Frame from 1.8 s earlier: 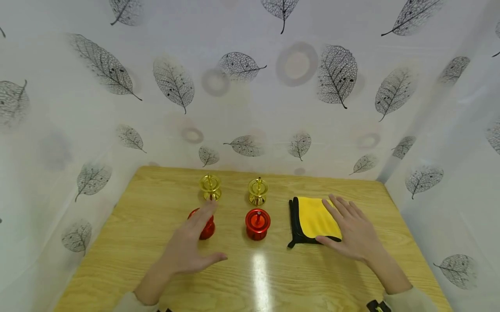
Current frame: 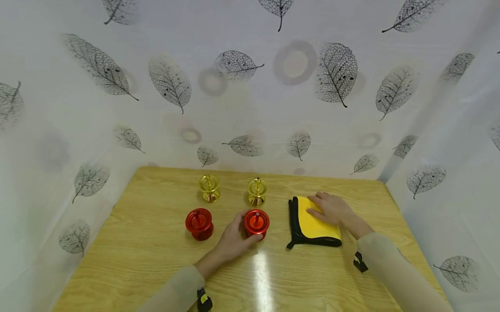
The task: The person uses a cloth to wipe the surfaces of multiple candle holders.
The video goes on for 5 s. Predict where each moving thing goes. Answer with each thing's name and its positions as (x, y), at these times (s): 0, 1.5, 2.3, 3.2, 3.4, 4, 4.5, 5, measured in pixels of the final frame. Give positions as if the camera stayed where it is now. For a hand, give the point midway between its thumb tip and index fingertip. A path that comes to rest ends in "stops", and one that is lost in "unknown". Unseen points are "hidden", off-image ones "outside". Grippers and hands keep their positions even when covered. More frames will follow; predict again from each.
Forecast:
red metal candle holder: (256, 224) (257, 228) (265, 228) (268, 228) (269, 229) (270, 231) (267, 232) (265, 233)
yellow cloth with black trim: (314, 221) (315, 225) (305, 227) (295, 236) (291, 235) (290, 238) (287, 228) (283, 228)
left hand: (256, 223) (261, 225) (272, 231) (275, 231) (275, 232) stops
right hand: (308, 206) (317, 209) (308, 214) (292, 225) (288, 229) (285, 231) (293, 236) (282, 240)

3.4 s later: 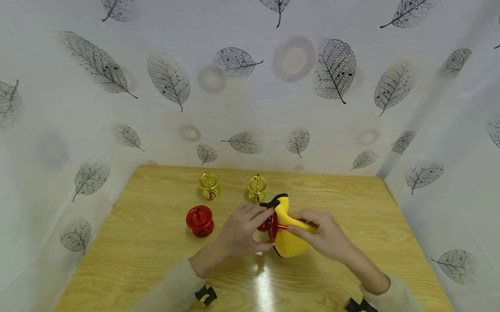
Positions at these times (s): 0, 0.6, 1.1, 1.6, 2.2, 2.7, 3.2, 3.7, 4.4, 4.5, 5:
yellow cloth with black trim: (291, 231) (290, 234) (287, 223) (282, 224) (288, 251) (291, 241) (284, 223) (289, 245) (290, 241) (289, 231) (290, 245)
right hand: (287, 225) (285, 227) (292, 231) (282, 236) (288, 227) (290, 227) (288, 241) (288, 231) stops

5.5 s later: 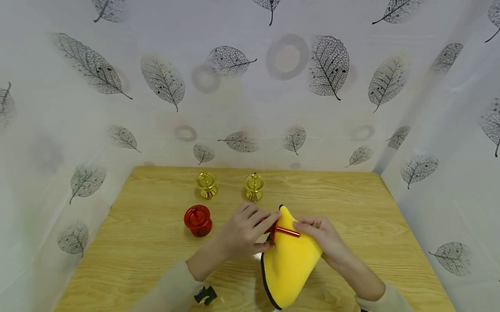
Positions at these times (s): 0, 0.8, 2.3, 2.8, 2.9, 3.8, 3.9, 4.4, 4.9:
red metal candle holder: (273, 230) (264, 228) (258, 219) (260, 220) (260, 220) (265, 228) stops
yellow cloth with black trim: (290, 257) (279, 222) (289, 234) (284, 221) (285, 219) (288, 214) (288, 214) (288, 229) (288, 231)
left hand: (277, 229) (272, 233) (267, 220) (269, 216) (270, 216) (276, 225) stops
right hand: (289, 228) (281, 242) (297, 224) (283, 228) (281, 229) (287, 233) (288, 232) (282, 236) (283, 238)

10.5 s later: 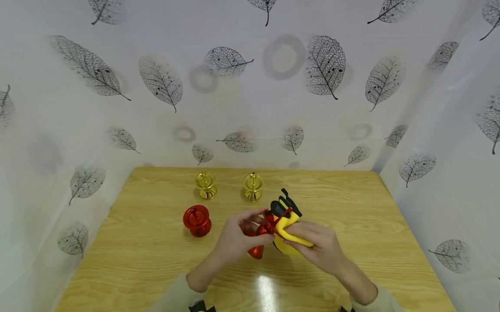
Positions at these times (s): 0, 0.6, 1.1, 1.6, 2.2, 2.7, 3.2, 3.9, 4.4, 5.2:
right hand: (285, 239) (287, 229) (286, 237) (287, 237) (284, 239) (289, 233) (285, 233) (289, 234) (287, 233) (291, 229)

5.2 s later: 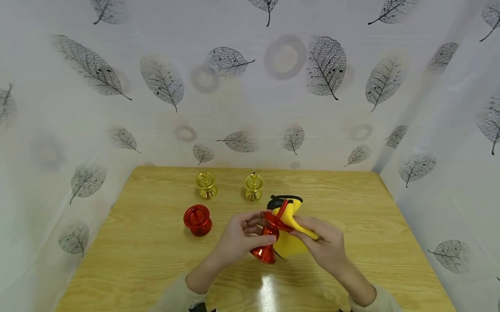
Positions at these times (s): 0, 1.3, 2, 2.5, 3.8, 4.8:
red metal candle holder: (270, 232) (265, 217) (265, 216) (268, 219) (269, 215) (269, 221)
yellow cloth with black trim: (291, 224) (283, 231) (284, 225) (284, 228) (285, 232) (285, 232)
left hand: (275, 226) (265, 206) (265, 207) (269, 210) stops
right hand: (292, 228) (281, 222) (279, 227) (281, 224) (284, 218) (284, 223)

